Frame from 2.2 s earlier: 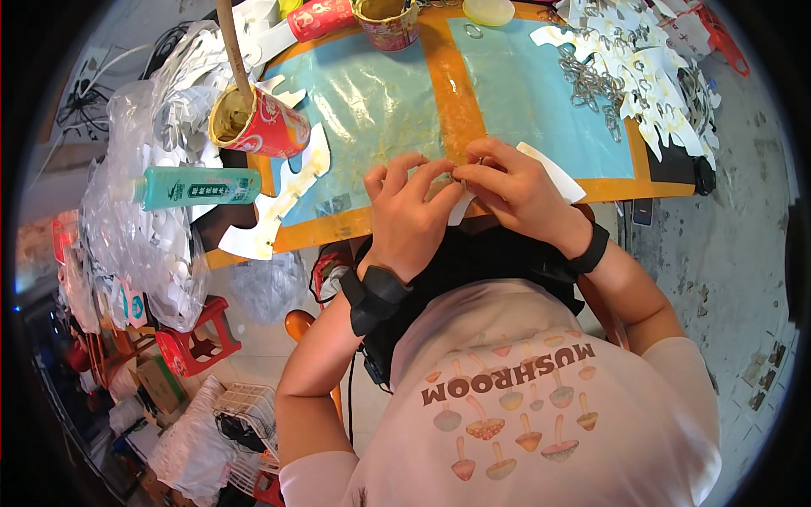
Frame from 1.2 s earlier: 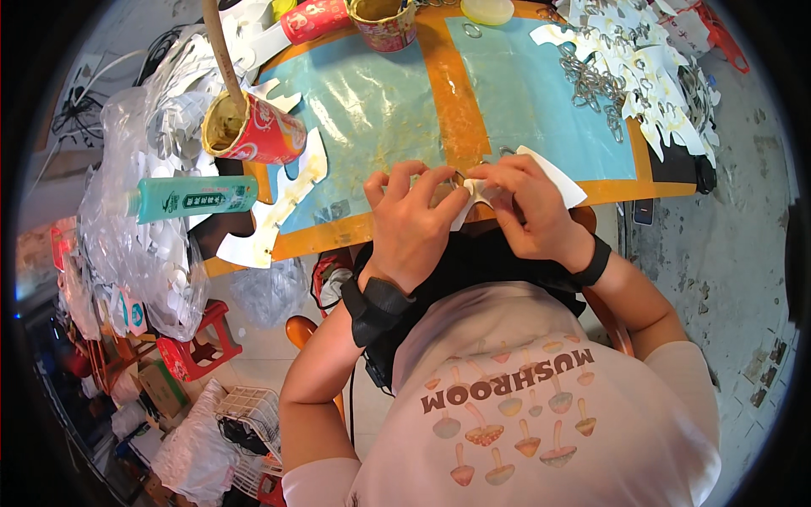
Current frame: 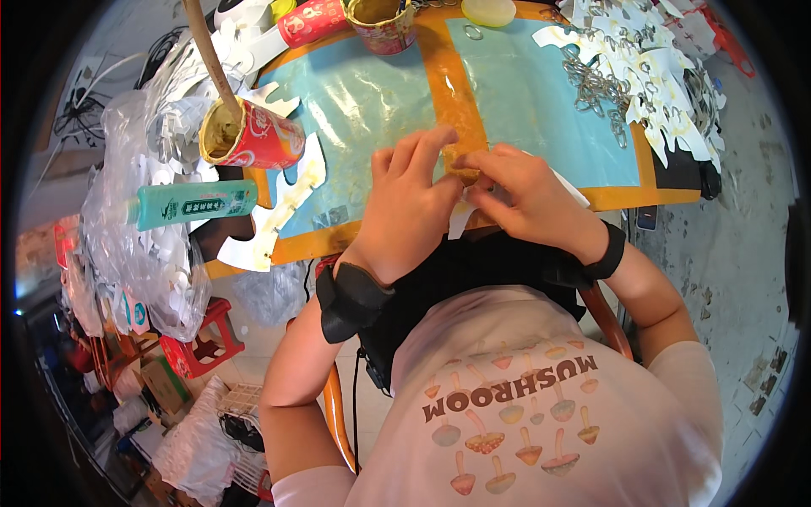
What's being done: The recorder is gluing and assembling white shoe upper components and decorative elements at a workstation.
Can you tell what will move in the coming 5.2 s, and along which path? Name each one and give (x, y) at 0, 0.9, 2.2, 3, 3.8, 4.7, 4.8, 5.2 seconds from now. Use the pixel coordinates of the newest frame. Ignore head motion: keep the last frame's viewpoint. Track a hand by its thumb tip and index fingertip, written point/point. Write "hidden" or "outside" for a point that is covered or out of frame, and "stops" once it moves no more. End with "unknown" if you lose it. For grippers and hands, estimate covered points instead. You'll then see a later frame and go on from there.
left hand: (447, 198)/(454, 191) (437, 195)/(444, 177) (445, 196)/(459, 186) (448, 193)/(453, 182) (440, 218)/(451, 201) (437, 213)/(442, 210) (436, 213)/(442, 209) (430, 215)/(443, 200)
right hand: (477, 197)/(461, 166) (470, 203)/(458, 182) (489, 196)/(475, 159) (473, 198)/(454, 148) (468, 201)/(456, 170) (473, 205)/(461, 189) stops

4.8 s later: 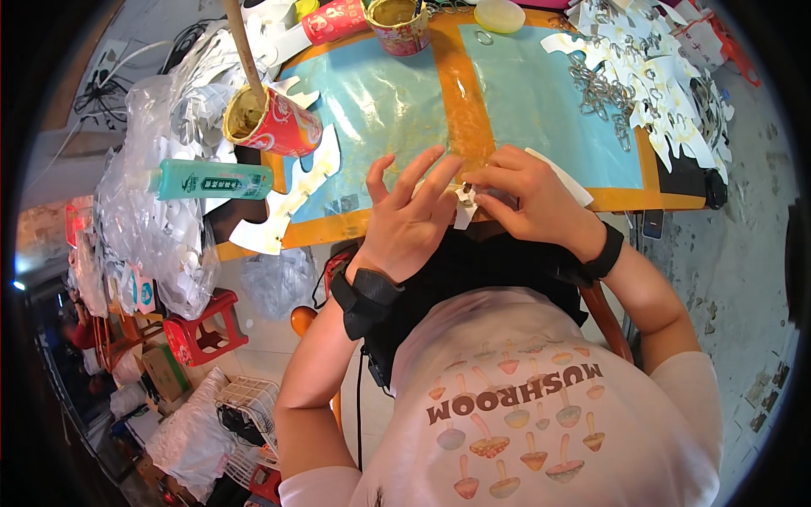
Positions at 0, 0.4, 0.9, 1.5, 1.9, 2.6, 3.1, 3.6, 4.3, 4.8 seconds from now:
white shoe upper piece with metal rings: (471, 202) (473, 199) (474, 200) (474, 196) (472, 199) (486, 195) (479, 185) (466, 237) (460, 208) (449, 174)
left hand: (443, 206)/(449, 203) (438, 209)/(450, 194) (438, 207)/(454, 190) (441, 206)/(456, 191) (445, 204)/(451, 197) (447, 200)/(451, 194) (427, 210)/(412, 174) (443, 218)/(450, 220) (430, 208)/(430, 195) (423, 189)/(435, 183)
right hand: (482, 199)/(471, 182) (478, 199)/(469, 178) (476, 203)/(474, 186) (473, 204)/(469, 173) (470, 203)/(462, 176) (508, 180)/(498, 146) (484, 177)/(490, 175) (481, 201)/(484, 198) (488, 179)/(476, 149) (496, 198)/(479, 155)

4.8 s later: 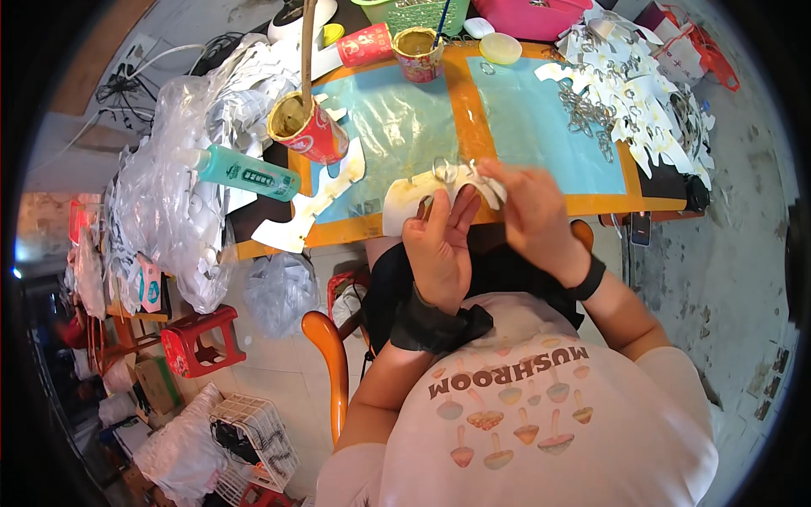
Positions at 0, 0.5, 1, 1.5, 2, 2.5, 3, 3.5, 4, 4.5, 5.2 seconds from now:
white shoe upper piece with metal rings: (459, 180) (471, 202) (469, 201) (471, 201) (474, 199) (468, 204) stops
left hand: (437, 192)/(446, 189) (455, 220)/(451, 215) (445, 203)/(451, 187) (454, 206)/(457, 194) (445, 225)/(454, 211) (438, 207)/(455, 191) (438, 218)/(454, 214) (438, 221)/(451, 212) (436, 234)/(451, 222) (428, 237)/(436, 214) (429, 226)/(447, 213)
right hand: (498, 202)/(484, 162) (482, 204)/(471, 179) (488, 215)/(471, 187) (482, 213)/(466, 180) (490, 226)/(463, 202) (491, 227)/(464, 212) (494, 228)/(466, 205) (495, 229)/(460, 207) (496, 229)/(464, 202) (496, 233)/(461, 213) (497, 231)/(463, 213)

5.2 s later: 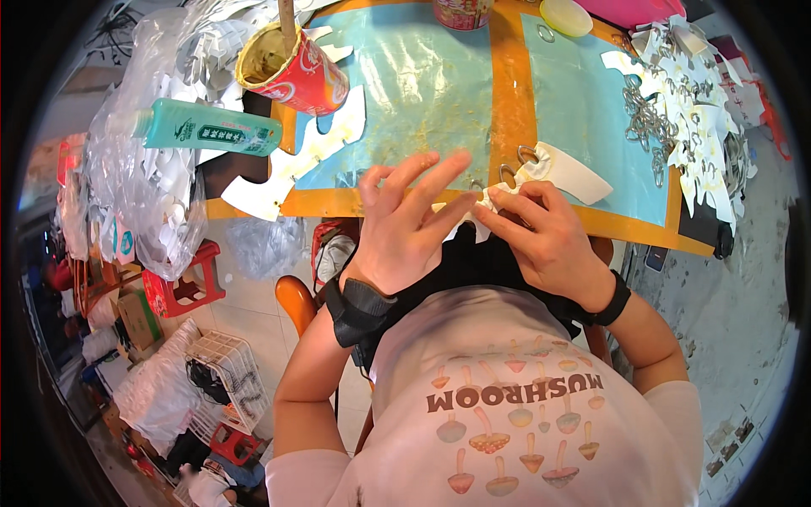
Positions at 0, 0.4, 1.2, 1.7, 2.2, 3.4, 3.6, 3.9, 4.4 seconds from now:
white shoe upper piece with metal rings: (492, 196) (490, 197) (493, 196) (490, 197) (491, 194) (500, 212) (493, 210) (506, 228) (522, 269)
left hand: (437, 212)/(463, 203) (437, 224)/(457, 218) (459, 217)/(473, 197) (469, 203)/(472, 199) (459, 209)/(468, 210) (429, 231)/(464, 211) (435, 257)/(405, 226) (502, 235)/(490, 231) (517, 270)/(512, 266)
right hand: (516, 233)/(481, 206) (517, 233)/(484, 208) (513, 208)/(503, 178) (497, 209)/(493, 191) (506, 212)/(497, 195) (488, 207)/(489, 192) (501, 209)/(504, 180) (539, 241)/(533, 173) (520, 246)/(539, 259)

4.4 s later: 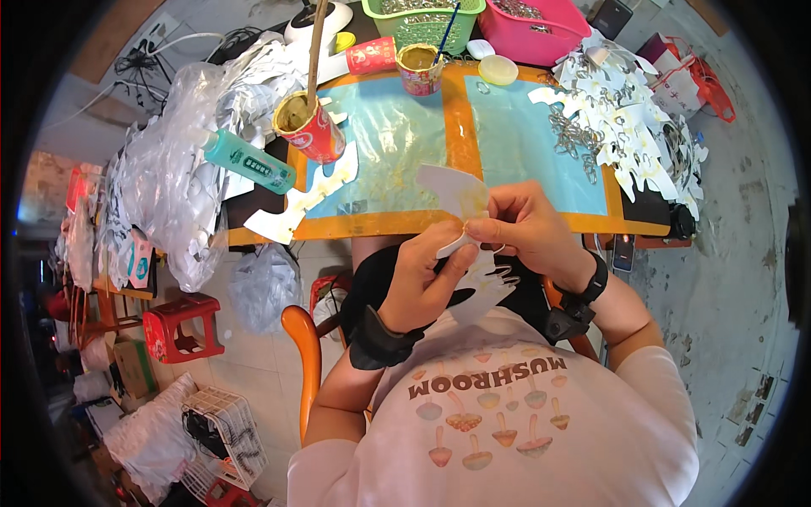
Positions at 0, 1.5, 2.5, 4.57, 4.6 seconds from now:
white shoe upper piece with metal rings: (475, 246) (465, 218) (518, 199) (479, 192) (479, 192)
left hand: (471, 247)/(469, 249) (458, 221)/(461, 234) (471, 212)/(463, 183) (443, 216)/(444, 195) (443, 217)/(443, 195)
right hand: (467, 224)/(486, 237) (474, 227)/(463, 217) (501, 158)/(494, 140) (454, 197)/(454, 175) (455, 198)/(456, 177)

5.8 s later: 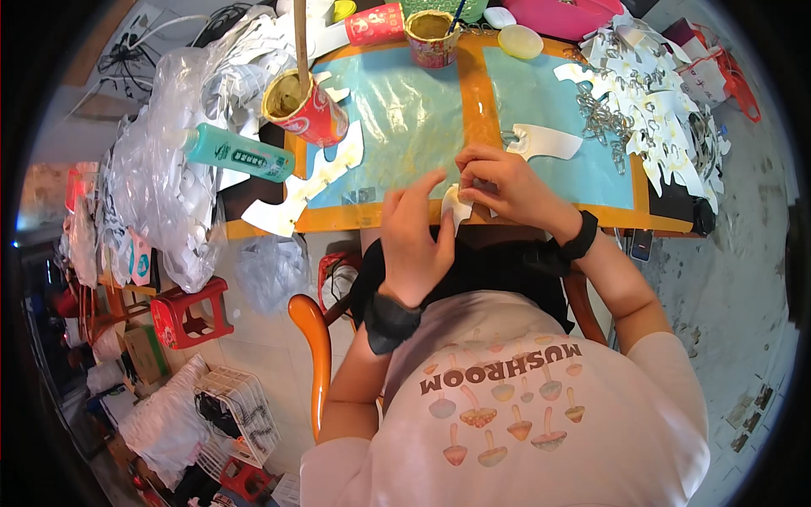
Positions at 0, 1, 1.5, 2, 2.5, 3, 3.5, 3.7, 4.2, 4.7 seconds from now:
left hand: (439, 208)/(438, 175) (449, 196)/(451, 166) (448, 208)/(463, 196) (445, 216)/(454, 202) (437, 224)/(452, 202) (437, 215)/(442, 195) (440, 214)/(456, 195) (447, 213)/(457, 195) (459, 223)/(463, 202) (458, 229)/(467, 203)
right hand: (464, 198)/(472, 189) (478, 214)/(476, 202) (478, 210)/(476, 200) (476, 197)/(460, 179) (476, 201)/(461, 184) (474, 200)/(470, 194) (473, 204)/(475, 194) (477, 209)/(475, 201) (481, 197)/(467, 192) (486, 207)/(486, 194)

